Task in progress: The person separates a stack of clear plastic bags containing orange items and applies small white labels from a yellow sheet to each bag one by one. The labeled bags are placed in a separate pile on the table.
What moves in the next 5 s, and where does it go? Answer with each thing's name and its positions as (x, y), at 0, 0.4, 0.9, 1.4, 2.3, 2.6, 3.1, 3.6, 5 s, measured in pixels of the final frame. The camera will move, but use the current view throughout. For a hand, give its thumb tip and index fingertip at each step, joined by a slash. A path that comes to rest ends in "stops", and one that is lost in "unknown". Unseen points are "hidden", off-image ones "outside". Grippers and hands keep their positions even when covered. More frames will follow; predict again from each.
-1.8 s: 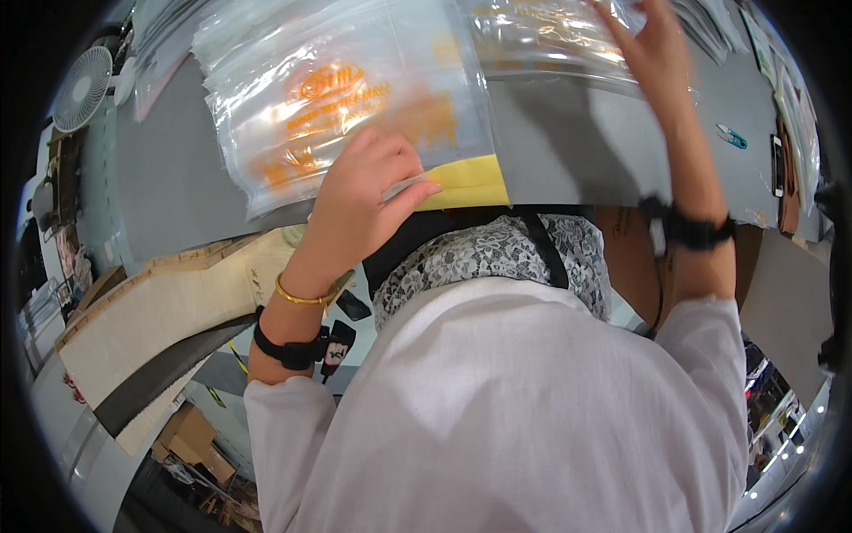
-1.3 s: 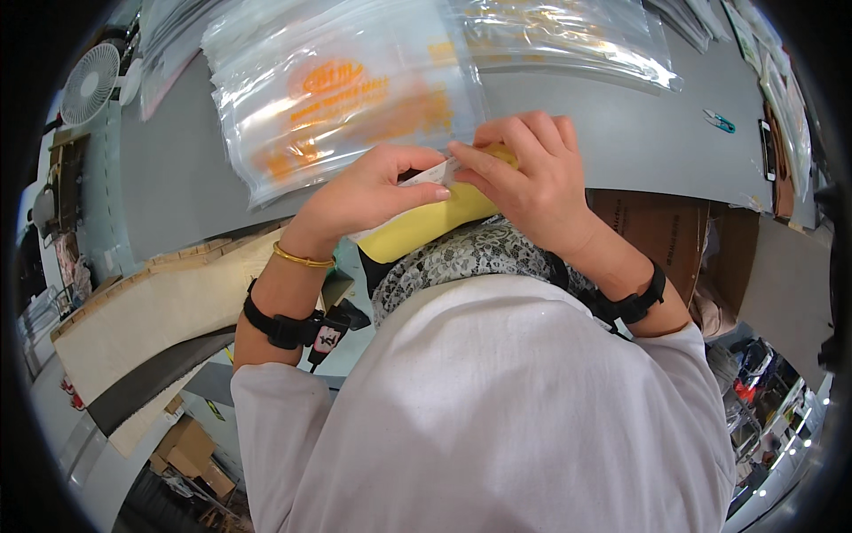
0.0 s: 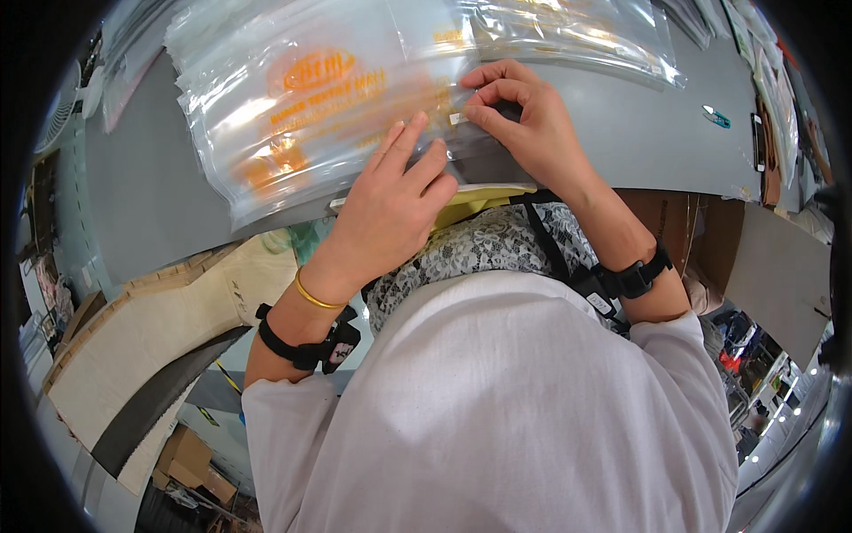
yellow label backing sheet: (466, 203) (466, 203) (466, 203) (466, 203) (461, 184) (434, 226) (432, 235) (442, 228) (448, 216)
clear bag with orange print: (566, 29) (566, 29) (564, 17) (570, 9) hidden hidden hidden hidden hidden
clear bag with orange print: (326, 100) (326, 100) (326, 100) (316, 98) (566, 13) stops
clear bag with orange print: hidden hidden hidden hidden (328, 99) (328, 99) (328, 99) (328, 99) (303, 113)
small white label: hidden hidden hidden hidden hidden (449, 166) (460, 180) (476, 177) hidden
left hand: (432, 192)/(433, 185) (432, 192)/(432, 189) (440, 194)/(435, 191) (432, 205)/(422, 205) (412, 203)/(399, 196) (449, 186)/(451, 175) (453, 187)/(463, 174) (458, 179)/(460, 176) (426, 212)/(410, 206)
right hand: (470, 109)/(475, 112) (464, 115)/(471, 117) (509, 67)/(521, 23) (437, 55)/(467, 53) (560, 54)/(562, 9) (486, 167)/(483, 136) (474, 181)/(474, 166) (492, 172)/(499, 170) (419, 20)/(428, 9)

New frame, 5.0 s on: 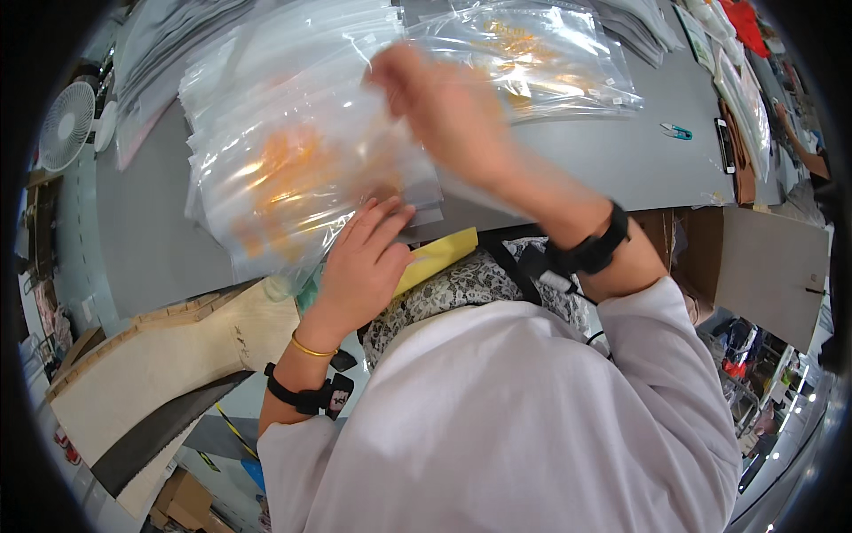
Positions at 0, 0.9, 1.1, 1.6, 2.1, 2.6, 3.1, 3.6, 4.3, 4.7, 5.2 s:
yellow label backing sheet: (429, 260) (397, 280) (401, 287) (400, 290) (400, 290) (400, 291) (409, 279) (413, 286) (398, 278) (391, 283) (388, 302)
clear bag with orange print: (300, 173) (517, 68) (517, 68) (517, 68) (517, 68) (517, 68) (517, 68) (517, 68) (517, 68) hidden hidden
clear bag with orange print: hidden (306, 171) (306, 171) (306, 171) (306, 171) (306, 171) (306, 171) (306, 171) (292, 174) (481, 63) (493, 66)
small white label: hidden (391, 223) (394, 231) (405, 239) (412, 245) (415, 247) (407, 193) (414, 200) hidden hidden hidden
left hand: (409, 257)/(395, 253) (409, 236)/(409, 223) (410, 241)/(412, 227) (414, 252)/(415, 231) (415, 252)/(418, 238) (416, 252)/(420, 242) (423, 265)/(402, 255) (423, 266)/(402, 258) (403, 262)/(381, 260) (398, 259)/(385, 258) (398, 249)/(407, 231)
right hand: (391, 88)/(399, 77) (416, 224)/(423, 212) (418, 231)/(424, 224) (420, 236)/(430, 229) (428, 239)/(431, 232) (430, 244)/(436, 239) (419, 187)/(425, 188) (425, 198)/(440, 196) (413, 106)/(401, 94) outside (405, 235)/(391, 218)

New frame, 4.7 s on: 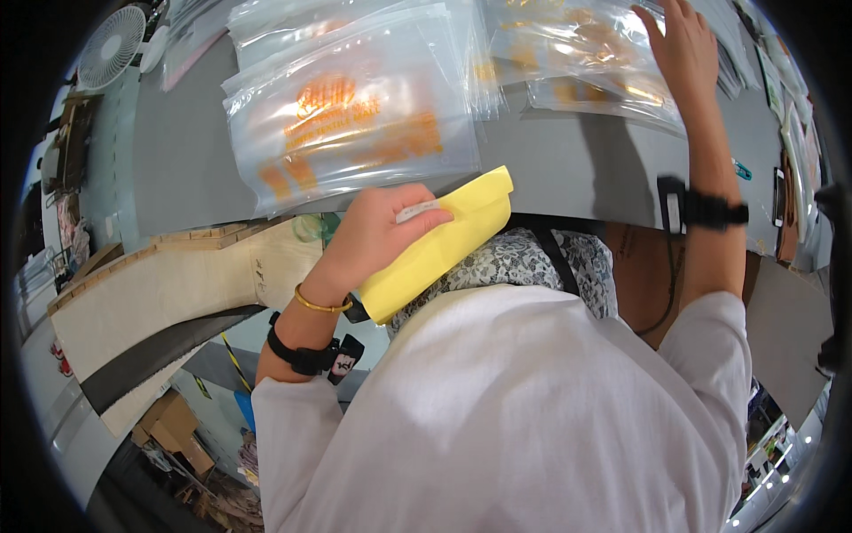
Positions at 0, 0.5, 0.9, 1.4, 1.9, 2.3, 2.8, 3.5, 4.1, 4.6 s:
yellow label backing sheet: (437, 245) (433, 269) (429, 260) (436, 231) (464, 215) (480, 227) (462, 238) (462, 238) (462, 238) (319, 185)
clear bag with orange print: (566, 47) (580, 53) (580, 53) (580, 53) (576, 38) (607, 51) (616, 55) hidden hidden hidden
clear bag with orange print: (346, 120) (346, 120) (346, 120) (346, 120) (346, 120) (346, 120) (366, 106) (624, 61) (636, 74) (694, 113)
small white label: hidden (442, 189) (460, 177) (452, 149) (454, 154) (454, 154) (553, 135) (654, 128) (696, 177) hidden
left hand: (447, 221)/(432, 218) (450, 211)/(462, 195) (442, 218)/(439, 208) (444, 215)/(437, 199) (445, 218)/(431, 209) (468, 226)/(454, 217) (447, 224)/(431, 223) (399, 225)/(387, 231) (395, 219)/(382, 222) (253, 154)/(251, 152)
right hand: outside (462, 199)/(452, 178) (475, 174)/(472, 169) (463, 146)/(470, 148) (535, 69)/(520, 41) (528, 78)/(556, 47) (488, 33)/(499, 28) (481, 74)/(484, 32) (489, 50)/(488, 7) (615, 60)/(631, 37)

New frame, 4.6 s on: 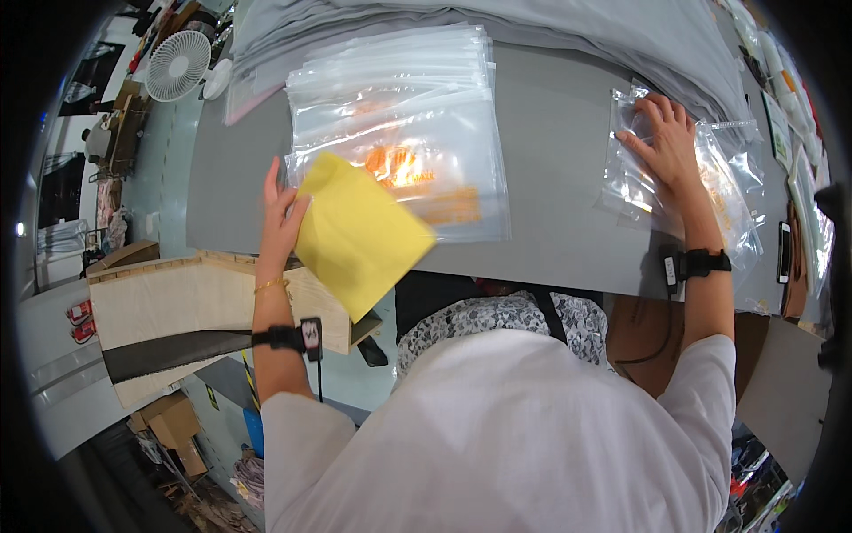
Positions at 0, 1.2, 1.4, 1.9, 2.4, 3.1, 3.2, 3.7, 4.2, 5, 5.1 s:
yellow label backing sheet: (359, 235) (490, 282) (491, 286) (480, 268) (485, 269) (542, 276) (542, 276) (542, 276) (542, 276) (542, 276) (535, 268)
clear bag with orange print: (406, 167) (406, 167) (406, 167) (406, 167) (406, 167) (406, 167) (406, 167) (406, 167) (475, 163) (630, 142) (659, 164)
small white label: hidden (479, 221) (493, 219) (496, 213) (506, 225) (546, 203) (544, 203) (547, 204) (564, 206) hidden hidden
left hand: (306, 197)/(304, 195) (485, 239)/(490, 226) (495, 235)/(505, 225) (496, 220)/(501, 207) (501, 228)/(496, 219) (512, 267)/(507, 265) (513, 268)/(508, 265) (518, 268)/(513, 263) (510, 271)/(500, 266) (500, 271)/(489, 266) (500, 264)/(487, 255)
right hand: (622, 134)/(638, 109) (529, 214)/(537, 192) (536, 219)/(543, 207) (509, 218)/(519, 208) (516, 235)/(521, 234) (558, 200)/(562, 200) (555, 201)/(559, 201) (554, 205)/(565, 203) (566, 151)/(583, 156) (683, 120)/(690, 126) (721, 124)/(732, 136)

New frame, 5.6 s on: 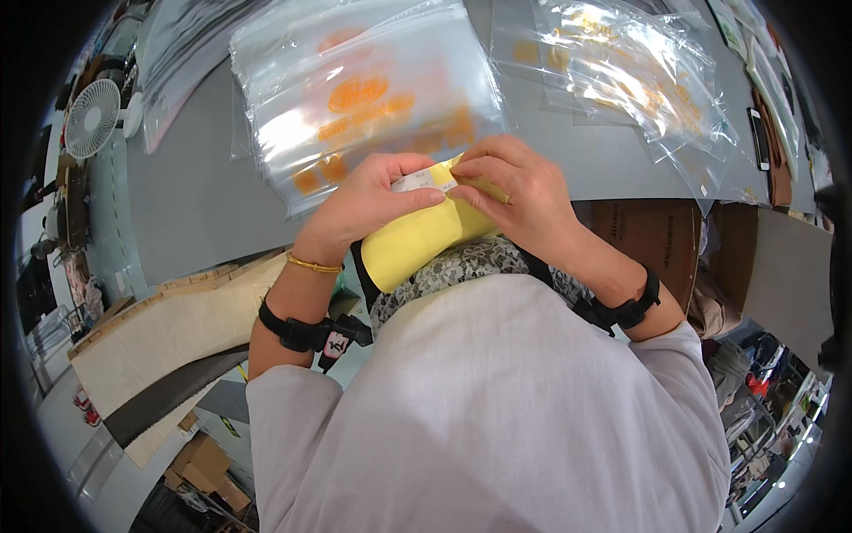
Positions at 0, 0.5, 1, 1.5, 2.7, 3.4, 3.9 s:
yellow label backing sheet: (429, 229) (437, 230) (461, 219) (496, 207) (496, 207) (447, 218) (454, 230)
clear bag with orange print: (370, 113) (370, 113) (370, 113) (370, 113) (555, 40) (585, 44) (585, 44)
small white label: (445, 185) (453, 189) (500, 138) (473, 141) hidden hidden hidden
left hand: (445, 193)/(449, 188) (453, 193)/(456, 188) (455, 205)/(447, 203) (466, 210)/(457, 198) (492, 172)/(481, 163) (446, 189)/(449, 186) (456, 206)/(468, 193)
right hand: (463, 186)/(467, 174) (468, 185)/(474, 180) (502, 148)/(506, 149) (482, 135)/(491, 135) outside (472, 159)/(468, 146) (472, 195)/(460, 184)

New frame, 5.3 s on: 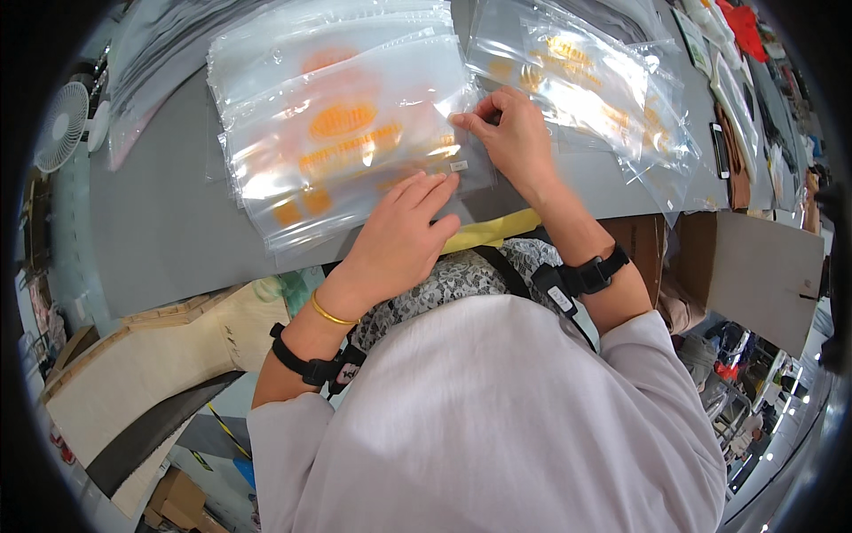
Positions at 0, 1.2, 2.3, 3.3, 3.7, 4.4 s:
yellow label backing sheet: (485, 232) (428, 249) (431, 261) (465, 236) stops
clear bag with orange print: (349, 144) (571, 83) (571, 83) (571, 83) (571, 83) hidden
clear bag with orange print: hidden (330, 154) (330, 154) (330, 154) (330, 154) (446, 94)
small white label: hidden (436, 218) (429, 234) (434, 186) (433, 187) hidden
left hand: (445, 235)/(439, 228) (437, 218)/(439, 212) (424, 233)/(416, 244) (413, 251)/(416, 243) (417, 246)/(415, 242) (408, 246)/(399, 246)
right hand: (458, 123)/(484, 114) (450, 216)/(456, 209) (444, 229)/(448, 216) (444, 181)/(450, 182) (448, 175)/(466, 160) (555, 48)/(554, 42)

